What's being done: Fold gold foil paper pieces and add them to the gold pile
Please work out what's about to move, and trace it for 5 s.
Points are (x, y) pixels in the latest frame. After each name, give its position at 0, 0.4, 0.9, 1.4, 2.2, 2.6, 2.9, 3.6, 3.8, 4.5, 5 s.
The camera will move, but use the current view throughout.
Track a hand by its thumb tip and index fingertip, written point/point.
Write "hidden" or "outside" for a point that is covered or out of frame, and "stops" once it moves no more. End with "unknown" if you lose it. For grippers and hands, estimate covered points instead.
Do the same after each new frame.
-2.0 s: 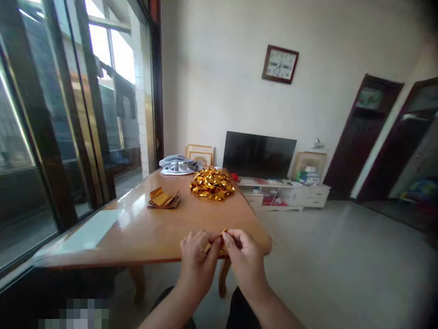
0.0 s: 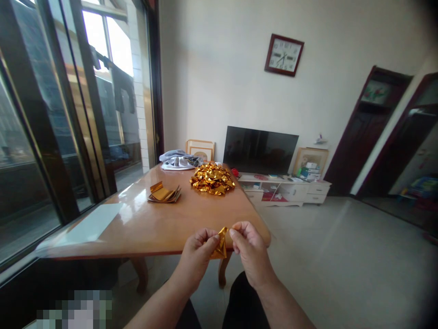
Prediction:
folded gold foil paper: (221, 244) (223, 241) (224, 248) (223, 256) (227, 247) (229, 243) (229, 241) (220, 244) (219, 252) (215, 250) (218, 259)
left hand: (221, 235)/(220, 244) (220, 237)/(219, 243) (222, 238)/(220, 246) (225, 240)/(223, 251) (226, 241)/(227, 245) (224, 238)/(219, 234) (221, 234)/(216, 231) (211, 239)/(210, 234) (209, 246)/(210, 239) (212, 240)/(211, 247) (214, 241)/(214, 252)
right hand: (233, 231)/(234, 231) (227, 234)/(226, 234) (227, 232)/(227, 235) (230, 235)/(230, 243) (237, 229)/(237, 241) (240, 227)/(241, 241) (244, 225)/(243, 238) (250, 227)/(245, 232) (237, 235)/(234, 234) (222, 244)/(221, 250) (221, 247)/(219, 255)

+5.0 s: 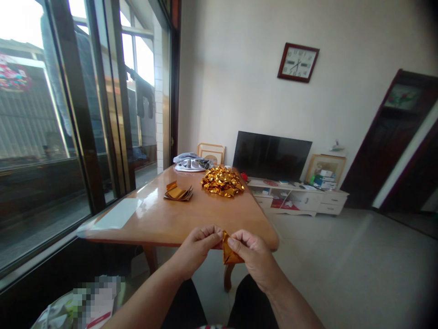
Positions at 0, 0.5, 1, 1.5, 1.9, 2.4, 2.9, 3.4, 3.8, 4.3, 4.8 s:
folded gold foil paper: (229, 249) (230, 236) (228, 231) (228, 232) (228, 232) (227, 233) (226, 233) (224, 238) (229, 242) (229, 246) (230, 240)
left hand: (226, 233)/(226, 244) (226, 232)/(226, 236) (227, 229)/(227, 230) (228, 229)/(228, 231) (227, 228)/(227, 232) (228, 228)/(225, 231) (228, 229)/(225, 233) (226, 228)/(222, 236) (221, 225)/(221, 229) (225, 233)/(227, 232) (226, 230)/(222, 232)
right hand: (232, 239)/(230, 247) (235, 232)/(234, 237) (233, 233)/(232, 237) (233, 233)/(233, 239) (231, 234)/(232, 239) (231, 235)/(232, 239) (230, 235)/(230, 240) (229, 236)/(228, 242) (235, 232)/(232, 238) stops

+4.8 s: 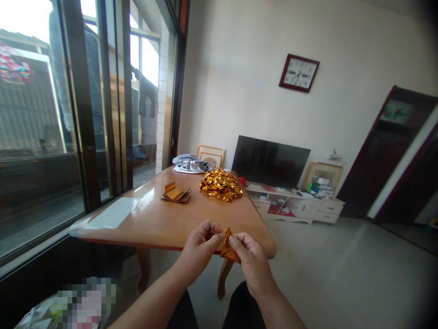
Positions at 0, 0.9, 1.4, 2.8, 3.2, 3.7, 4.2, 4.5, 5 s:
left hand: (225, 235)/(220, 237) (228, 233)/(226, 241) (226, 233)/(220, 232) (230, 231)/(226, 242) (225, 233)/(225, 242) (232, 236)/(229, 240) (225, 224)/(222, 235) (221, 227)/(219, 233) (228, 233)/(224, 239)
right hand: (233, 239)/(231, 244) (234, 239)/(232, 241) (233, 240)/(231, 241) (230, 241)/(229, 246) (235, 239)/(233, 244) (232, 241)/(231, 246) (236, 236)/(234, 242) (236, 240)/(236, 247) (241, 234)/(242, 244)

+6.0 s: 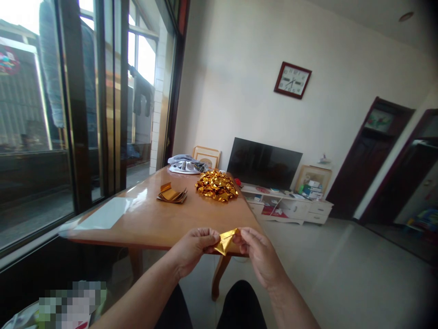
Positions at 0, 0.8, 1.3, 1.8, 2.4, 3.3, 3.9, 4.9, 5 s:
folded gold foil paper: (225, 241) (232, 237) (234, 234) (237, 234) (239, 238) (231, 245) (229, 259) stops
left hand: (222, 238)/(219, 243) (234, 232)/(229, 237) (234, 234)/(233, 237) (234, 236)/(234, 239) (236, 238)/(236, 244) (230, 235)/(228, 242) (233, 246)/(230, 251) stops
right hand: (243, 230)/(235, 237) (242, 232)/(241, 231) (242, 231)/(238, 228) (241, 230)/(240, 233) (246, 229)/(246, 237) (243, 232)/(239, 234) (238, 242)/(237, 243) (241, 244)/(234, 245) (240, 245)/(234, 246)

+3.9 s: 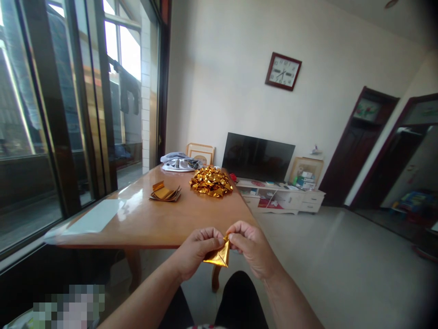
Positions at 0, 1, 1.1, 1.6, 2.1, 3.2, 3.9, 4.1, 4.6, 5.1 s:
folded gold foil paper: (220, 253) (220, 255) (220, 255) (222, 248) (221, 249) (225, 243) (222, 227) (220, 216) (216, 199) (208, 191)
left hand: (224, 241)/(222, 245) (224, 242)/(221, 247) (224, 241)/(221, 246) (225, 238)/(220, 244) (223, 239)/(219, 245) (222, 240)/(219, 246) (215, 225)/(217, 220) (213, 215)/(213, 212) (201, 190)/(200, 193) (203, 187)/(206, 192)
right hand: (230, 236)/(229, 237) (233, 237)/(226, 239) (231, 239)/(225, 240) (228, 235)/(228, 241) (227, 234)/(228, 242) (236, 228)/(235, 239) (235, 218)/(235, 225) (232, 209)/(232, 216) (225, 193)/(224, 199) (216, 186)/(215, 191)

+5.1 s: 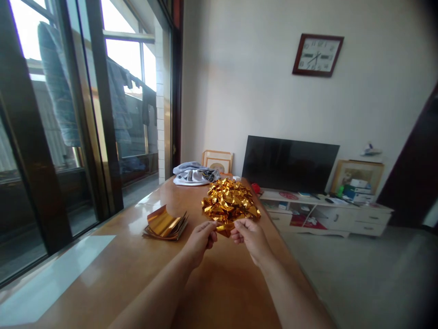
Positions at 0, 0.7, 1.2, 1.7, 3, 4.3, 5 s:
left hand: (216, 223)/(221, 228) (219, 230)/(219, 229) (221, 231)/(222, 233) (224, 234)/(225, 234) stops
right hand: (237, 223)/(235, 228) (235, 230)/(234, 231) (232, 234)/(234, 231) stops

